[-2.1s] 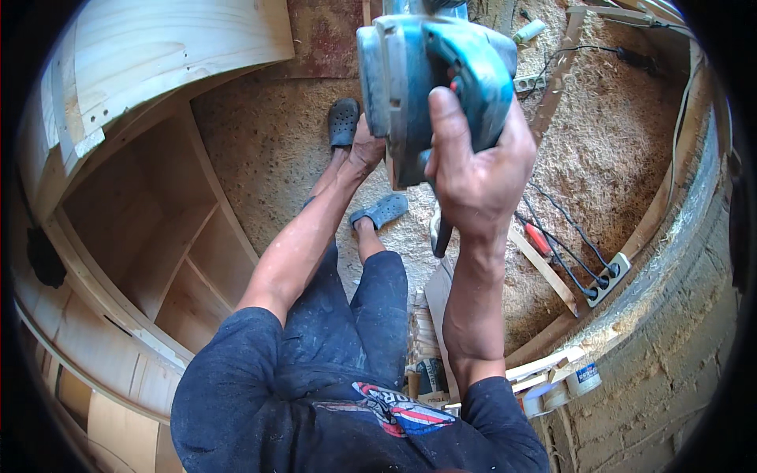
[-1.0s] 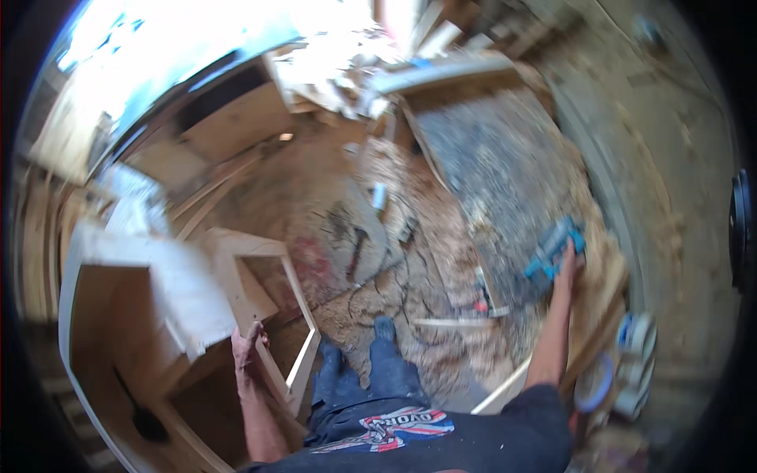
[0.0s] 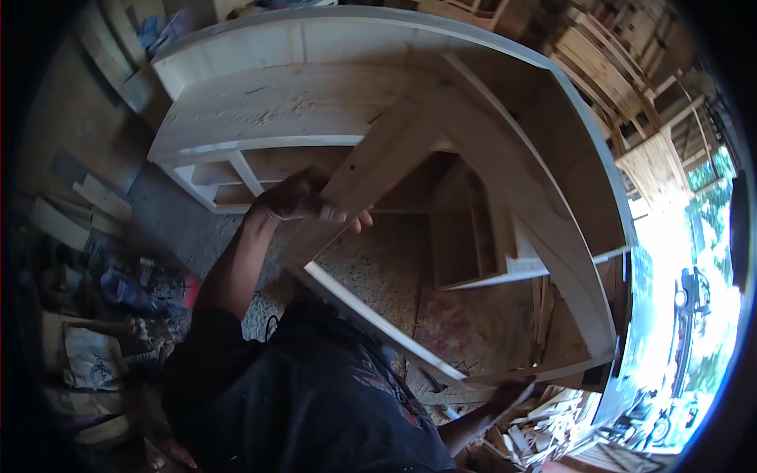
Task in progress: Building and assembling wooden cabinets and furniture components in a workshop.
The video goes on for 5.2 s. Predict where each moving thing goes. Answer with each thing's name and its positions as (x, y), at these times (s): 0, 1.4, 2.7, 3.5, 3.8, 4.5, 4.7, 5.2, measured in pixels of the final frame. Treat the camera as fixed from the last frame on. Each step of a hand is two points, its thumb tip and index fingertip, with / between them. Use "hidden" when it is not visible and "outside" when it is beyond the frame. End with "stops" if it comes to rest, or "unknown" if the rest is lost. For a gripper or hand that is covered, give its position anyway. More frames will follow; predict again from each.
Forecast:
wooden cabinet door frame: (455, 236) (298, 174) (301, 169) (302, 172) (299, 173) (300, 172) (301, 171) (294, 176)
left hand: (343, 221)/(365, 202) (260, 174)/(245, 175) (266, 172)/(245, 169) (266, 176)/(252, 174) stops
right hand: (533, 378)/(526, 371) (347, 168)/(372, 156) (344, 165)/(360, 156) stops

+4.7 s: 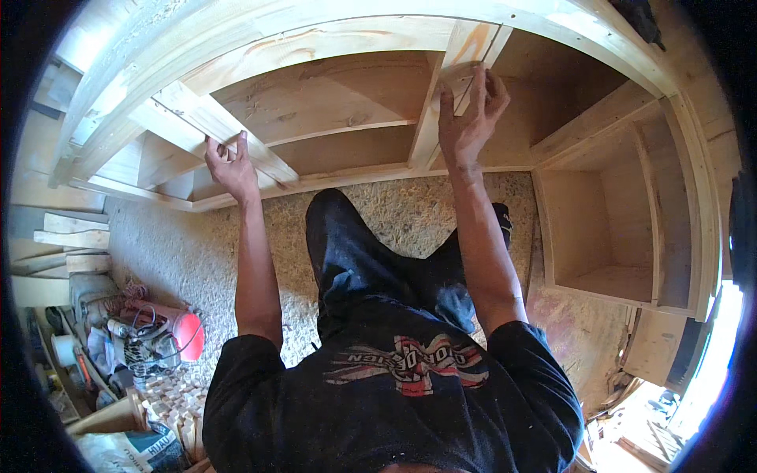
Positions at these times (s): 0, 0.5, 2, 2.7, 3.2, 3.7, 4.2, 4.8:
wooden cabinet door frame: (331, 101) (309, 119) (474, 171) stops
left hand: (245, 135)/(214, 133) (252, 129)/(222, 131) (256, 189)/(245, 181) (374, 177)/(359, 176) (471, 415)/(460, 399) (504, 344)/(493, 339) (444, 272)/(425, 272) (526, 312)/(514, 311)
right hand: (446, 88)/(477, 63) (439, 83)/(487, 62) (559, 153)/(585, 128) outside outside outside outside unknown

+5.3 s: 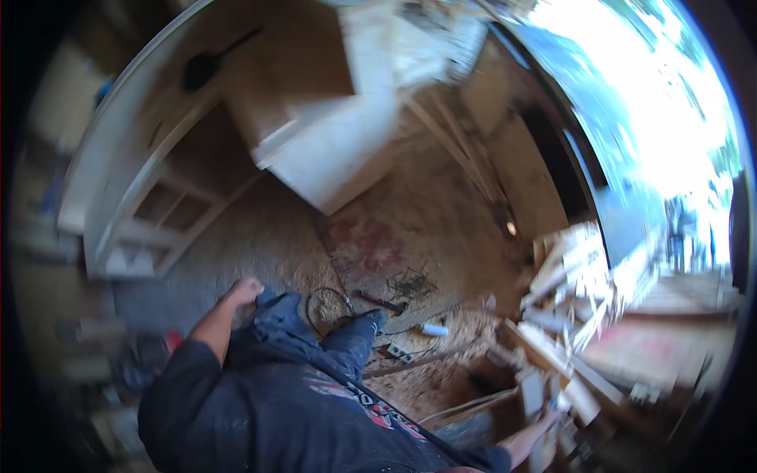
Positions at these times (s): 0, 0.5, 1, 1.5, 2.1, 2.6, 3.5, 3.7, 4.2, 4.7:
blue tape measure: hidden hidden (167, 250) (145, 205) (155, 184) stops
left hand: (264, 287)/(259, 292) (277, 268)/(278, 262) (170, 258)/(171, 249) (126, 261)/(126, 260) (135, 227)/(128, 233) (138, 220)/(129, 225) stops
right hand: (544, 390)/(552, 392) (462, 267)/(470, 266) (161, 264)/(157, 244) (154, 203)/(149, 201) (151, 182)/(149, 181) stops

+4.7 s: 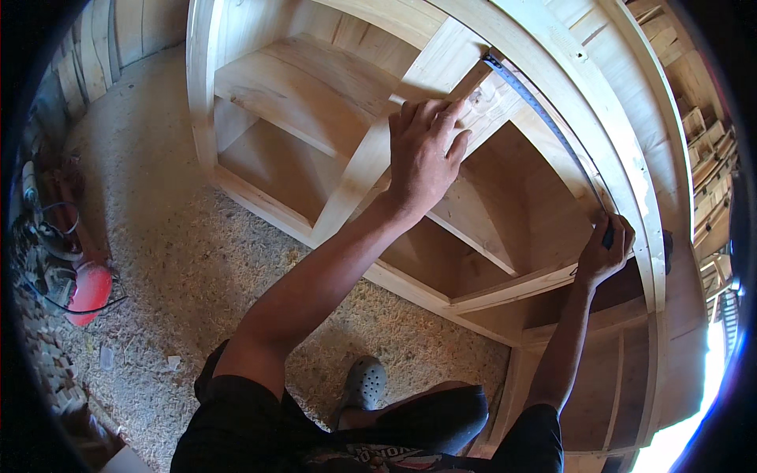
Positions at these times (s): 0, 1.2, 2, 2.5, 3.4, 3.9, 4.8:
blue tape measure: (609, 235) (612, 234) (466, 300) (465, 291) (468, 289) (468, 291) (409, 363)
left hand: (462, 134)/(464, 100) (427, 111)/(434, 96) unknown
right hand: (604, 217)/(610, 213) (608, 213)/(613, 211) (462, 289)/(465, 286) (458, 281)/(461, 277) (461, 279)/(463, 276) (461, 280)/(464, 277) (404, 356)/(407, 353)

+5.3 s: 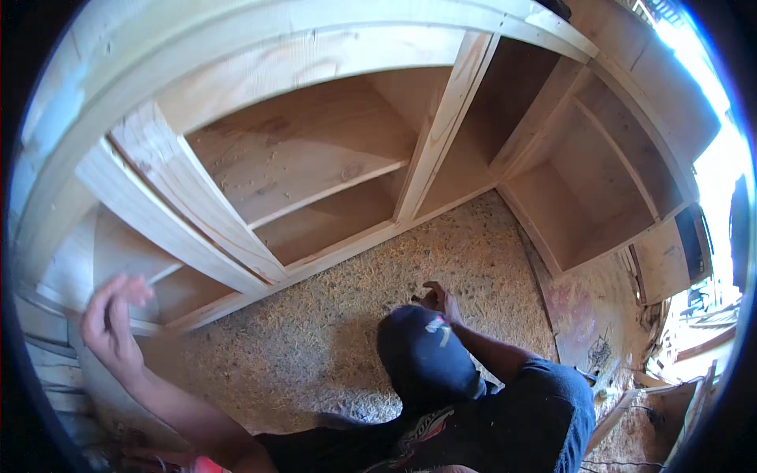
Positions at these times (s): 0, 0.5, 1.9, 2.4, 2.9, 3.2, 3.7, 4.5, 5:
long thin wood strip: hidden hidden hidden hidden hidden hidden (664, 370) (700, 332) hidden
left hand: (117, 291)/(123, 271) (266, 435)/(264, 432) (640, 270)/(632, 272) (627, 256)/(619, 261) (704, 258)/(701, 260) (718, 301)/(717, 302) (710, 310)/(710, 309) (708, 308)/(709, 307) (707, 315)/(705, 314)
right hand: (420, 305)/(424, 290) (492, 370)/(498, 359) (654, 394)/(645, 402) (677, 326)/(666, 335) (686, 336)/(679, 348) (684, 354)/(680, 362) (659, 386)/(659, 389) (704, 358)/(700, 358) unknown

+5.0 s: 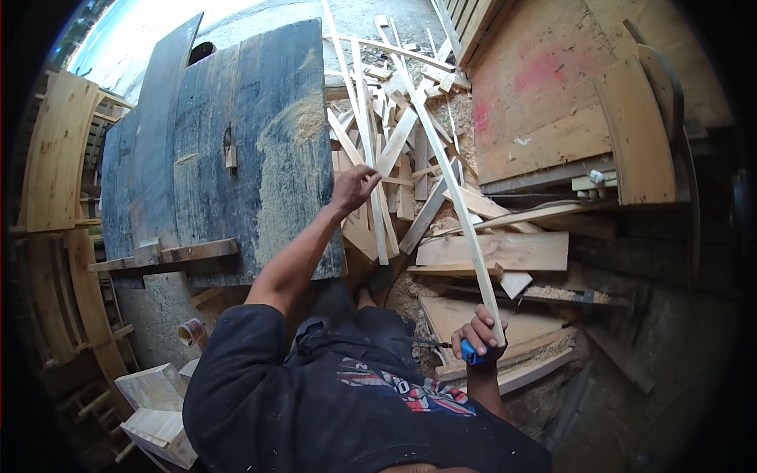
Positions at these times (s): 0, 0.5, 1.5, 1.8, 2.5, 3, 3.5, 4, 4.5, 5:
blue tape measure: (472, 351) (435, 446) outside outside outside (380, 472) (388, 470) (400, 468) (492, 414) (353, 404)
long thin wood strip: (450, 177) (453, 246) (451, 334) (432, 392) (369, 427) (349, 404) (300, 386) (322, 366) (305, 332) (317, 291)
short wood strip: (406, 427) (406, 427) (406, 427) (406, 427) (406, 427) (406, 427) (414, 438) (388, 438) (479, 350) (437, 316)
left hand: (379, 180)/(376, 174) (454, 201)/(458, 199) (442, 381)/(443, 383) (419, 426)/(421, 433) (373, 419)/(376, 420) (345, 394)/(346, 394) (305, 379)/(309, 379) (328, 363)/(331, 363) (304, 312)/(312, 317) (312, 259)/(325, 274)
right hand: (505, 319)/(490, 322) (474, 446)/(459, 428) outside outside outside (394, 470)/(397, 472) (426, 459)/(427, 462) (395, 463)/(406, 462) (509, 410)/(524, 412) (341, 401)/(348, 386)

